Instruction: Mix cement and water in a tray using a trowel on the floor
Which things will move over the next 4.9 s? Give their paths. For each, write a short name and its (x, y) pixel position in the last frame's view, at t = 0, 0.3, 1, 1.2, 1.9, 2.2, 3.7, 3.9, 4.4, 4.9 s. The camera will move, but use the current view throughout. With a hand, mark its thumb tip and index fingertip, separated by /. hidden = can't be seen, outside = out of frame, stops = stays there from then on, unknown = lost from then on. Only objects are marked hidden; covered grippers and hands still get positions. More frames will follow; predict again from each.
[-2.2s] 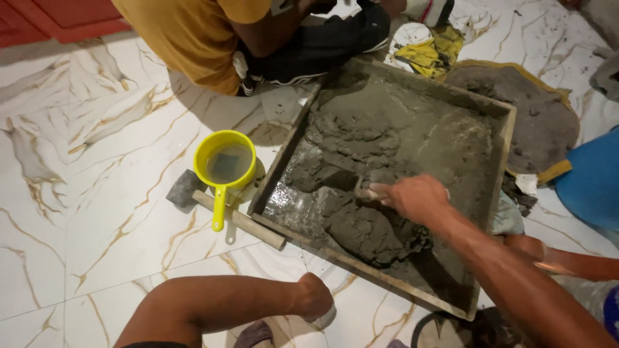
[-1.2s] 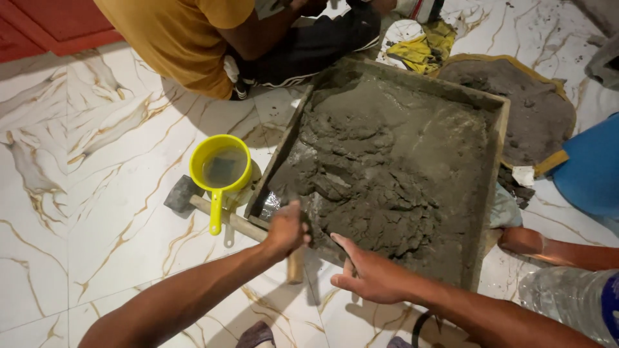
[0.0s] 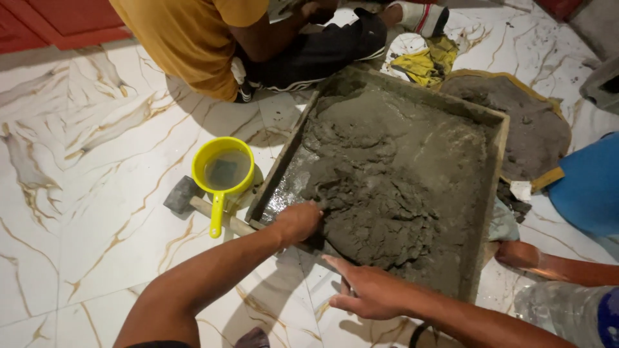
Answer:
wooden-handled trowel: (315, 206) (318, 184) (323, 210) (326, 219) (316, 204) (318, 211) (328, 203) (339, 198) (304, 207) (310, 200)
left hand: (318, 216)/(310, 221) (320, 200)/(318, 207) (327, 217)/(315, 225) (329, 224)/(317, 235) (322, 209)/(310, 229) (328, 210)/(311, 231) (324, 219)/(316, 219) (334, 206)/(328, 205) (299, 214)/(290, 220) (318, 199)/(312, 219)
right hand: (337, 303)/(328, 257) (335, 300)/(328, 254) (329, 311)/(318, 264) (332, 311)/(320, 265) (333, 318)/(318, 275) (332, 314)/(318, 272) (327, 323)/(314, 280) (332, 319)/(320, 278) (340, 316)/(327, 274) (330, 314)/(314, 274)

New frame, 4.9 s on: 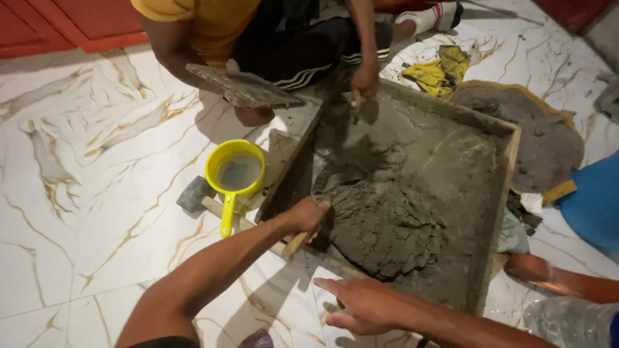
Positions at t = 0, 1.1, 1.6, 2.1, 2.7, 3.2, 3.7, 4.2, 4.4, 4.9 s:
wooden-handled trowel: (317, 206) (313, 211) (328, 230) (319, 228) (322, 207) (321, 198) (317, 212) (332, 195) (314, 206) (318, 194)
left hand: (325, 205)/(318, 225) (302, 231)/(300, 232) (328, 240)/(317, 246) (315, 235)/(302, 244) (323, 225)/(317, 230) (324, 208)/(316, 213) (323, 219)/(313, 226) (329, 208)/(321, 210) (312, 223)/(301, 225) (319, 206)/(314, 209)
right hand: (335, 321)/(320, 280) (342, 320)/(328, 280) (345, 320)/(333, 279) (347, 320)/(333, 280) (349, 323)/(337, 285) (343, 325)/(328, 283) (344, 317)/(330, 279) stops

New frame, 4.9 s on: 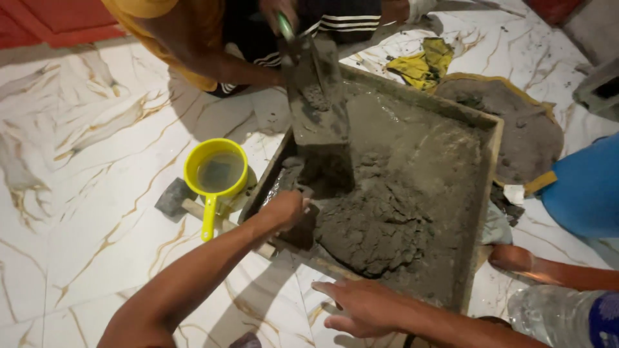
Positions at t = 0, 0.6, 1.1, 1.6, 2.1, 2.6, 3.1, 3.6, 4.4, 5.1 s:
wooden-handled trowel: (305, 191) (300, 207) (307, 191) (310, 206) (311, 223) (306, 192) (307, 191) (310, 206) (317, 205) (301, 196)
left hand: (306, 204)/(300, 207) (306, 212)/(298, 223) (306, 204)/(293, 210) (310, 217)/(297, 223) (315, 210)/(314, 229) (305, 207)/(295, 209) (307, 205)/(298, 209) (306, 233)/(305, 225) (320, 216)/(315, 218) (300, 204)/(291, 207)
right hand: (334, 322)/(318, 283) (329, 320)/(313, 281) (331, 325)/(315, 284) (334, 323)/(320, 282) (322, 326)/(312, 292) (326, 327)/(310, 287) (329, 324)/(313, 285) (330, 325)/(315, 285) (325, 332)/(308, 292) (324, 341)/(310, 301)

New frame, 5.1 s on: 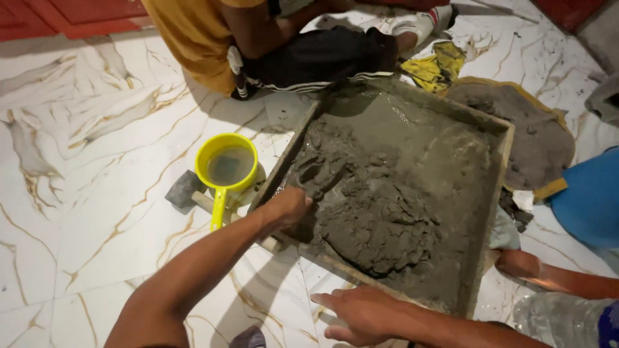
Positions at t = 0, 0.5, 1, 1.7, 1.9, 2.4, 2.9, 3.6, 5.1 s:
wooden-handled trowel: (308, 195) (320, 206) (316, 226) (319, 222) (319, 222) (320, 220) (320, 222) (303, 177) (296, 201)
left hand: (307, 202)/(297, 206) (327, 213)/(317, 226) (319, 243)/(316, 236) (320, 238)/(313, 238) (322, 237)/(315, 239) (322, 237)/(317, 239) (316, 236)/(309, 225) (294, 187)/(290, 186) (289, 207)/(279, 227)
right hand: (331, 333)/(317, 296) (328, 328)/(311, 288) (324, 330)/(312, 283) (332, 293)/(327, 261) (331, 295)/(327, 267) (331, 295)/(327, 266) (329, 294)/(325, 265) (331, 298)/(326, 267) (330, 299)/(325, 269)

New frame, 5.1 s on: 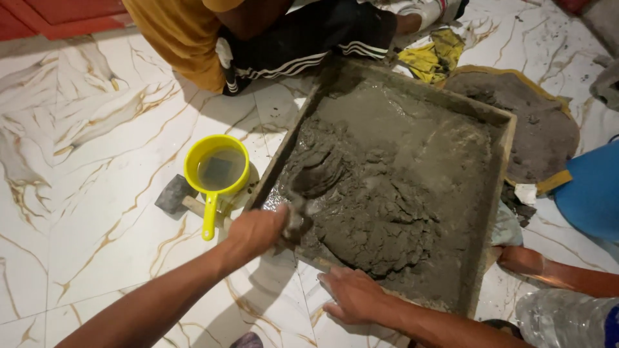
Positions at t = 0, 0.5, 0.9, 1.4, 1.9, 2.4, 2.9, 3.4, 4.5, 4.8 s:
wooden-handled trowel: (294, 205) (304, 210) (310, 216) (322, 208) (302, 192) (287, 197) (300, 191) (310, 177) (316, 222) (313, 214)
left hand: (286, 212)/(276, 232) (291, 227)/(287, 222) (293, 231)/(290, 228) (309, 222)/(309, 212) (285, 206)/(280, 203) (274, 212)/(271, 210) (291, 201)/(285, 200) (291, 199)/(291, 195) (319, 297)/(320, 286) (313, 318)/(313, 301)
right hand: (328, 308)/(323, 275) (328, 307)/(322, 279) (332, 309)/(325, 277) (330, 312)/(325, 285) (332, 312)/(326, 286) (331, 310)/(325, 282) (331, 310)/(324, 284) (332, 309)/(328, 288) (321, 241)/(330, 231) (325, 231)/(330, 223)

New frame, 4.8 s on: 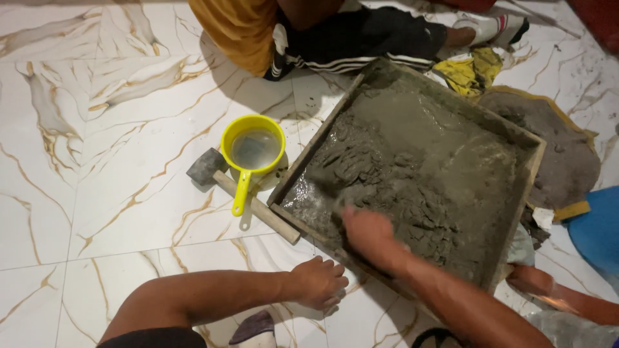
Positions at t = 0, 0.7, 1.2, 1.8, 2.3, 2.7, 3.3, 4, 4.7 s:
wooden-handled trowel: (345, 205) (369, 184) (400, 235) (502, 190) (369, 222) (371, 203) (363, 196) (358, 195) (351, 190)
left hand: (334, 303)/(336, 287) (346, 326)/(350, 309) (381, 314)/(385, 296) (477, 159)/(434, 166) (375, 217)/(377, 227) (369, 209)/(373, 237) (357, 206)/(361, 223) (362, 217)/(376, 226) (345, 211)/(361, 218)
right hand: (355, 222)/(360, 216) (373, 197)/(381, 198) (393, 216)/(397, 215) (531, 155)/(493, 167) (375, 235)/(379, 223) (370, 227)/(370, 215) (368, 215)/(372, 202) (368, 214)/(366, 200) (355, 211)/(364, 198)

